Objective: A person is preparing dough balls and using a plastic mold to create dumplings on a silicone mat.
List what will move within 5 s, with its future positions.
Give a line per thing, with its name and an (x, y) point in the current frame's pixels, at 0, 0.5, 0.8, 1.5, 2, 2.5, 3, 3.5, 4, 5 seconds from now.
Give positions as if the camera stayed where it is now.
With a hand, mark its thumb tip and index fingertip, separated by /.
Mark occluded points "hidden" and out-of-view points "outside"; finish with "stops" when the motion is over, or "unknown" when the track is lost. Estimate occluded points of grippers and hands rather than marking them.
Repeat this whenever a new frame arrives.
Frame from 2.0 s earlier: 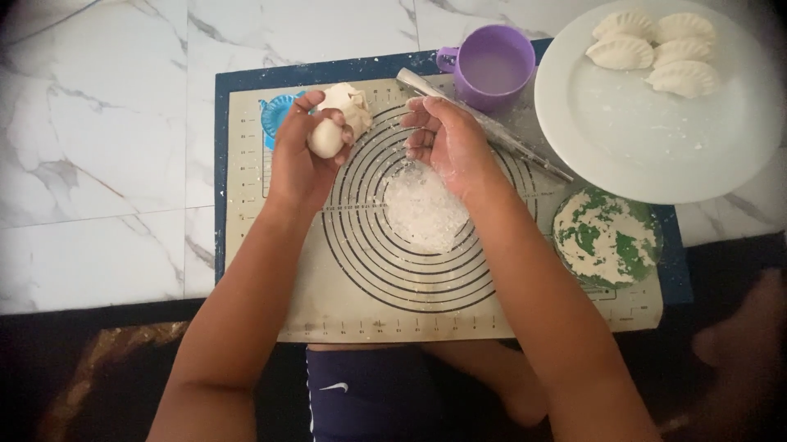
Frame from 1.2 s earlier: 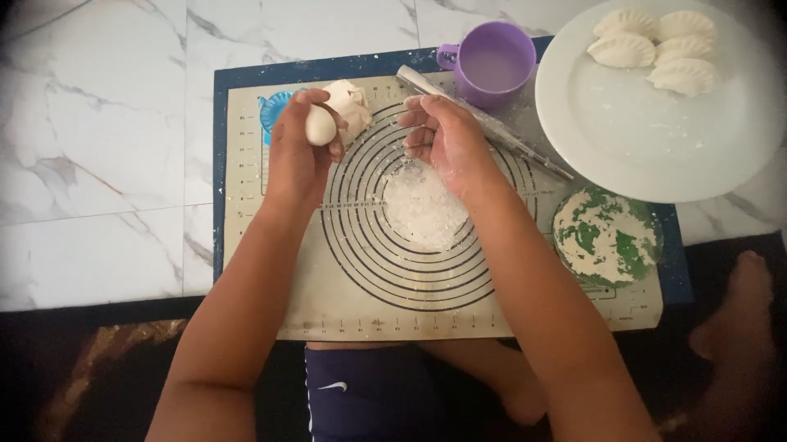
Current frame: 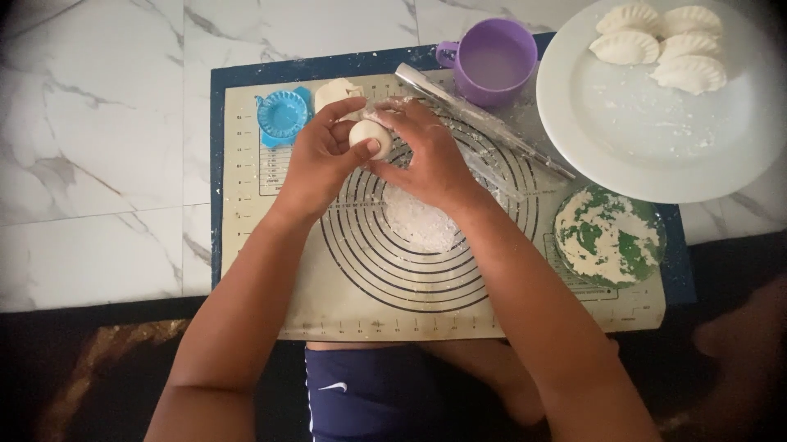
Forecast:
small round piece of white dough: (370, 140) (371, 141) (371, 140) (380, 135) (380, 133) (385, 143) (384, 133) (387, 139) (389, 131) (390, 127)
left hand: (374, 146)/(360, 102) (376, 145)/(361, 101) (377, 144)/(362, 103) (372, 137)/(357, 107) (373, 136)/(355, 105) (383, 155)/(365, 114) (387, 154)/(364, 107) (382, 151)/(367, 117) (384, 151)/(365, 107) (377, 140)/(353, 96)
right hand: (358, 164)/(370, 117) (359, 166)/(369, 118) (358, 167)/(368, 118) (378, 132)/(382, 124) (377, 128)/(385, 128) (382, 131)/(386, 131) (384, 119)/(384, 126) (383, 127)/(387, 132) (390, 113)/(390, 120) (384, 125)/(392, 109)

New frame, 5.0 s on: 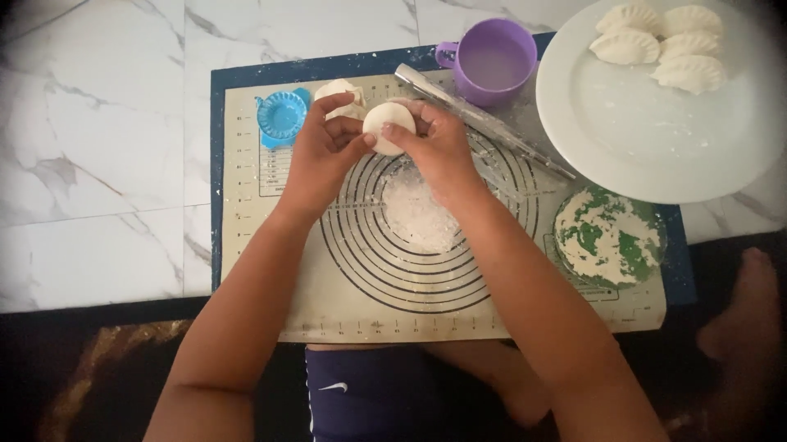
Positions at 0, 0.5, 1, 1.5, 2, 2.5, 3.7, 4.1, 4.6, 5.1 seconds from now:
small round piece of white dough: (389, 128) (386, 131) (383, 129) (378, 132) (379, 141) (383, 141) (386, 143) (389, 145) (393, 142) (383, 135)
left hand: (375, 141)/(351, 97) (380, 146)/(355, 105) (377, 141)/(358, 102) (372, 139)/(354, 105) (369, 134)/(354, 108) (377, 142)/(361, 116) (380, 140)/(363, 111) (379, 144)/(363, 118) (385, 147)/(366, 116) (377, 137)/(354, 117)
right hand: (382, 125)/(390, 109) (380, 131)/(391, 102) (392, 115)/(395, 113) (383, 121)/(388, 121) (380, 129)/(386, 137) (382, 120)/(384, 116) (384, 119)/(387, 126) (386, 123)/(391, 130) (392, 120)/(394, 124) (380, 139)/(387, 120)

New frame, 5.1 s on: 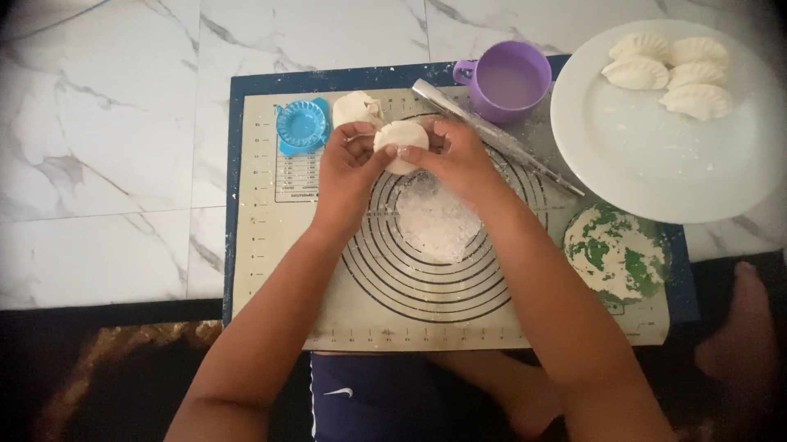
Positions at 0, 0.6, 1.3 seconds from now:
right hand: (399, 150)/(404, 132) (402, 146)/(410, 122) (401, 140)/(412, 113)

